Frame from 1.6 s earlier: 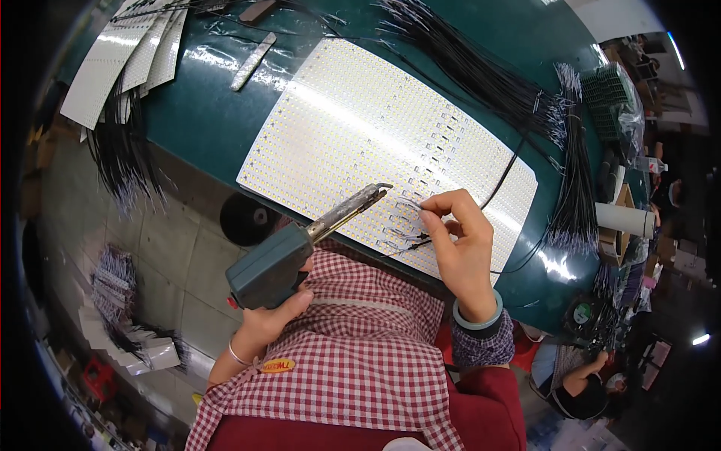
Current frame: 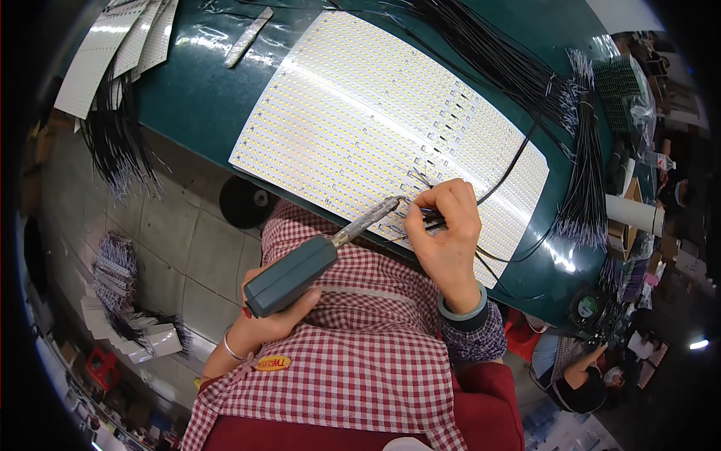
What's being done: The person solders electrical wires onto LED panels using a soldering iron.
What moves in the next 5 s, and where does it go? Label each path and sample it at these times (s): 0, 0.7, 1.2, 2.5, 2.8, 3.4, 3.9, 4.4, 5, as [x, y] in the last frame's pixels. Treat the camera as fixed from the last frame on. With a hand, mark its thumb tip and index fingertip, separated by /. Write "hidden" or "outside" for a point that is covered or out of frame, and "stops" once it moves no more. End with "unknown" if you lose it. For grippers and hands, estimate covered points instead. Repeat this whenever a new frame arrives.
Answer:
soldering iron with dark green handle: [328, 247] [329, 249] [325, 245] [316, 246] [315, 242] [308, 233] [314, 229] [332, 233] [325, 233]
left hand: [315, 295]/[312, 280] [315, 295]/[312, 279] [316, 293]/[311, 279] [309, 295]/[306, 277] [306, 296]/[305, 267] [303, 288]/[297, 257] [308, 286]/[304, 258] [320, 282]/[315, 272] [318, 285]/[313, 275]
right hand: [418, 206]/[426, 207] [418, 207]/[425, 208] [418, 207]/[424, 208] [416, 209]/[421, 207] [416, 209]/[422, 207] [422, 188]/[425, 177] [434, 193]/[436, 187] [420, 198]/[427, 195] [420, 198]/[425, 193]

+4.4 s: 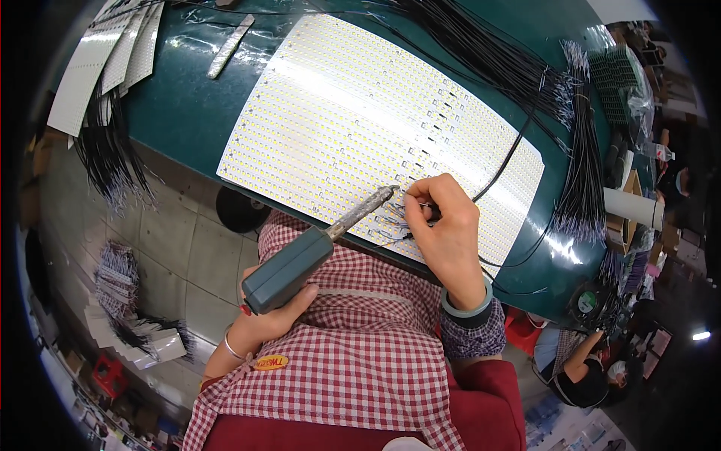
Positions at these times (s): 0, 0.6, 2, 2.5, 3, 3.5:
soldering iron with dark green handle: [323, 239] [316, 239] [309, 228] [314, 234] [313, 233] [321, 238]
left hand: [314, 288]/[308, 277] [312, 290]/[307, 281] [299, 290]/[298, 255] [302, 293]/[299, 261] stops

